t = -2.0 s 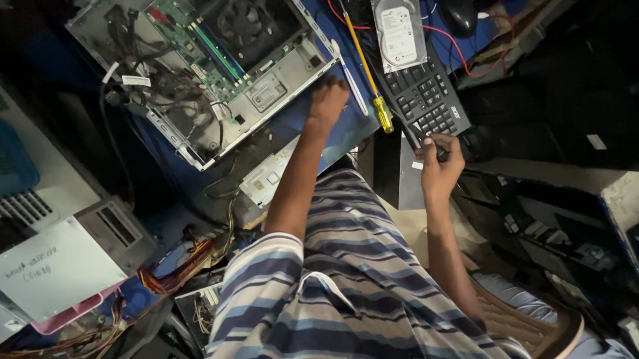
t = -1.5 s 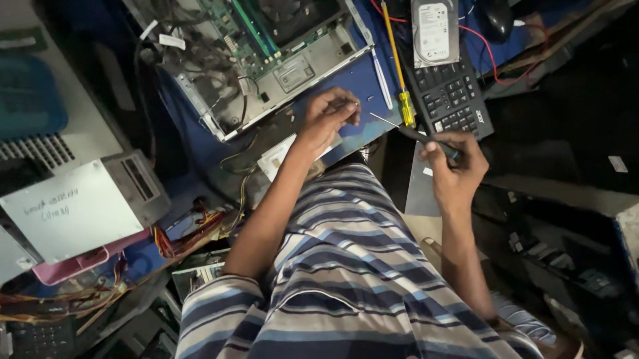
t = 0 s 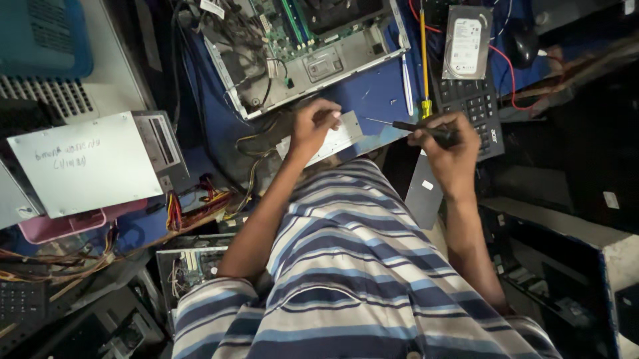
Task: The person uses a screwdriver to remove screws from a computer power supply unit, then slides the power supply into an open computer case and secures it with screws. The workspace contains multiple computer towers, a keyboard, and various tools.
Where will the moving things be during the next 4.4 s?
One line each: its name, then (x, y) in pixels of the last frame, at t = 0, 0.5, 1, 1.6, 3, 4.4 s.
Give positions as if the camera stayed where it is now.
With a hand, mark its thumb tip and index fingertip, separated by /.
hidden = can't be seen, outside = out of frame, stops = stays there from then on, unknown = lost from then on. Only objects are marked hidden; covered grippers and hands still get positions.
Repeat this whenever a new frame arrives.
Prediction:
black-handled screwdriver: (411, 128) (412, 125) (420, 128) (418, 137) (422, 140) (403, 126)
left hand: (340, 115)/(340, 110) (328, 117)/(331, 108) (349, 131)/(350, 123) (345, 131)/(346, 127) (345, 129)/(345, 125) (351, 121)/(359, 116)
right hand: (419, 131)/(430, 127) (422, 130)/(433, 126) (434, 132)/(442, 130) (428, 139)/(437, 137) (432, 143)/(439, 142) (407, 130)/(419, 119)

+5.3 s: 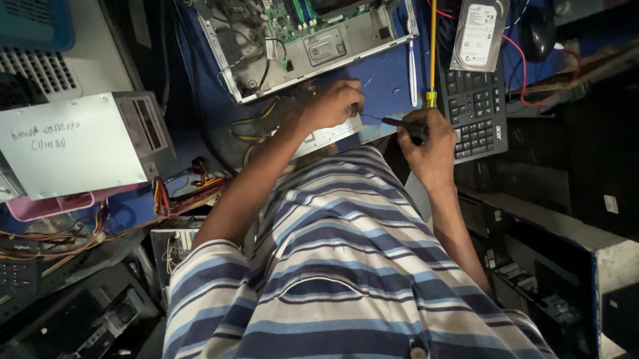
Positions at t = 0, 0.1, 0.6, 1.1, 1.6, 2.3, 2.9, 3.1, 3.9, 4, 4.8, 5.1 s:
black-handled screwdriver: (399, 124) (399, 124) (394, 126) (390, 127) (387, 128) (376, 119) (375, 117) (375, 117) (379, 116) (380, 116) (384, 119) (479, 99)
left hand: (353, 115)/(357, 111) (352, 116)/(358, 111) (352, 123)/(357, 114) (352, 118)/(358, 116) (354, 119)/(359, 117) (355, 117)/(361, 115) (357, 117)/(360, 114) (358, 116)/(362, 113) (350, 123)/(335, 91) (324, 151)/(300, 102) (299, 163)/(280, 127) (298, 163)/(281, 127)
right hand: (401, 129)/(411, 119) (402, 128)/(411, 119) (396, 134)/(404, 124) (391, 136)/(397, 124) (388, 138)/(391, 126) (374, 121)/(377, 114) (374, 130)/(370, 116) (374, 131)/(378, 115) (374, 116)/(390, 112) (374, 118)/(390, 115) (382, 124)/(395, 117) (470, 104)/(482, 113)

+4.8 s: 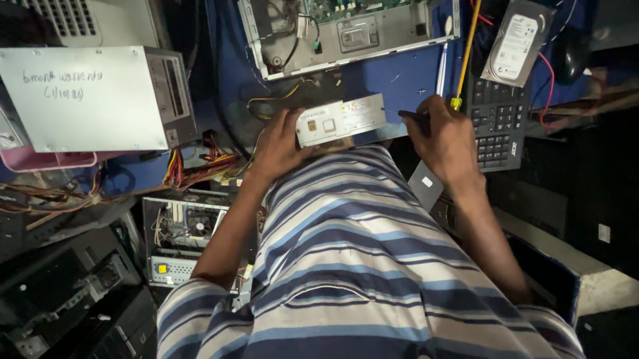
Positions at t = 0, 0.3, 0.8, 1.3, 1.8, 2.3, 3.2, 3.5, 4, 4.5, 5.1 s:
black-handled screwdriver: (411, 116) (508, 109) (434, 102) (426, 63) (343, 118) (295, 134) (303, 128) (295, 129) (288, 126) (352, 109) (391, 106)
slim silver power supply unit: (340, 120) (340, 120) (342, 123) (340, 124) (334, 123) (334, 124) (332, 128) (334, 126) (338, 124) (327, 126) (330, 127)
left hand: (313, 149)/(300, 110) (311, 149)/(300, 110) (315, 151)/(301, 110) (315, 150)/(302, 112) (314, 152)/(295, 111) (312, 152)/(296, 116) (313, 153)/(295, 111) (315, 152)/(296, 112) (316, 152)/(299, 117) (312, 152)/(295, 109) (279, 160)/(272, 143)
right hand: (408, 120)/(423, 115) (498, 113)/(508, 123) (425, 97)/(428, 95) (420, 63)/(421, 59) (333, 125)/(339, 121) (299, 135)/(289, 129) (307, 133)/(298, 124) (301, 133)/(290, 123) (297, 132)/(287, 120) (361, 116)/(360, 103) (414, 108)/(418, 106)

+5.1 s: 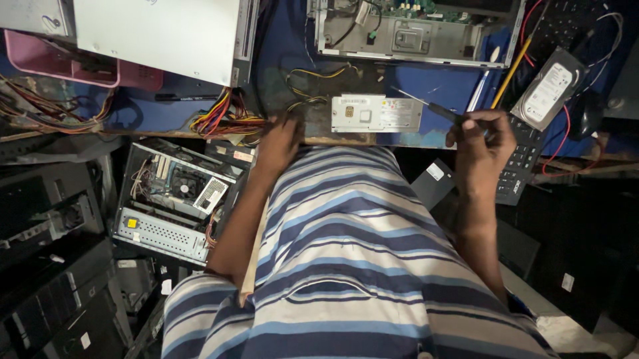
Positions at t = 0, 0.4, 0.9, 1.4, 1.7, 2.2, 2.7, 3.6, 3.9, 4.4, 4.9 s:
black-handled screwdriver: (443, 112) (444, 122) (435, 137) hidden hidden hidden hidden hidden hidden hidden hidden
left hand: (299, 137)/(298, 118) (313, 119)/(309, 106) (309, 127)/(313, 108) (310, 121)/(311, 112) (315, 118)/(314, 113) (318, 115)/(322, 109) (324, 116)/(322, 108) (319, 117)/(316, 113) (320, 117)/(319, 115) stops
right hand: (467, 120)/(470, 120) (468, 129)/(469, 130) (452, 139)/(453, 135) (347, 147)/(360, 99) (341, 139)/(355, 98) (340, 140)/(352, 98) (340, 139)/(354, 107) (340, 140)/(355, 99) stops

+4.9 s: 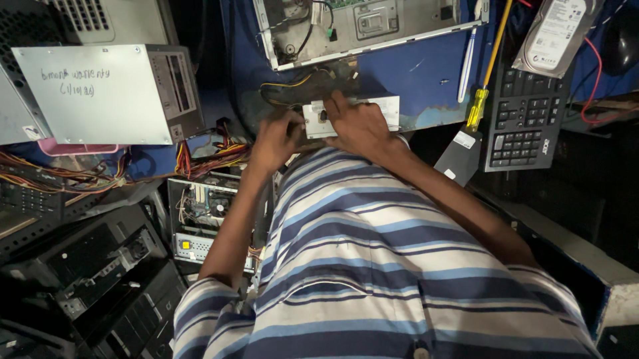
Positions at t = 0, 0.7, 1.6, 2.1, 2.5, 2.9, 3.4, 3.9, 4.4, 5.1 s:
black-handled screwdriver: hidden (356, 111) (349, 120) (317, 128) (314, 128) (310, 130) (292, 132) hidden hidden hidden
slim silver power supply unit: (351, 117) (345, 119) (346, 116) (346, 116) (345, 118) stops
left hand: (300, 127)/(300, 121) (306, 124)/(301, 125) (304, 121)/(299, 120) (296, 116)/(298, 117) (296, 116)/(299, 119) (296, 117)/(300, 119) (310, 152)/(298, 102) (310, 148)/(299, 106) stops
right hand: (328, 143)/(331, 102) (348, 118)/(349, 99) (357, 116)/(365, 105) (326, 137)/(328, 123) (324, 138)/(324, 126) (317, 140)/(316, 127) (298, 142)/(292, 127) (302, 149)/(284, 142) (300, 151)/(273, 131) (298, 143)/(272, 123)

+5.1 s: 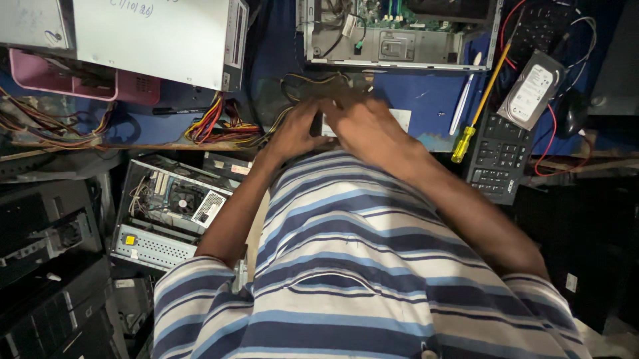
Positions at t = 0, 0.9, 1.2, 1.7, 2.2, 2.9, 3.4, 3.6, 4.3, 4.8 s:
black-handled screwdriver: hidden hidden hidden hidden hidden (454, 106) (468, 166) hidden hidden hidden
slim silver power supply unit: (365, 122) (366, 121) (365, 121) (366, 121) (364, 121) (367, 118) (380, 121) (365, 145) (368, 130) (368, 117)
left hand: (328, 140)/(327, 100) (327, 140)/(327, 102) (327, 139)/(324, 101) (327, 138)/(324, 96) (328, 139)/(325, 97) (335, 141)/(330, 89) (355, 140)/(360, 94) (353, 136)/(348, 106) (340, 154)/(344, 109) (339, 142)/(336, 98)
right hand: (340, 125)/(321, 100) (333, 134)/(309, 109) (337, 127)/(330, 101) (344, 133)/(332, 109) (328, 122)/(333, 101) (428, 94)/(436, 94) (461, 165)/(462, 161) (438, 149)/(430, 139) (414, 129)/(394, 135) (386, 144)/(412, 98)

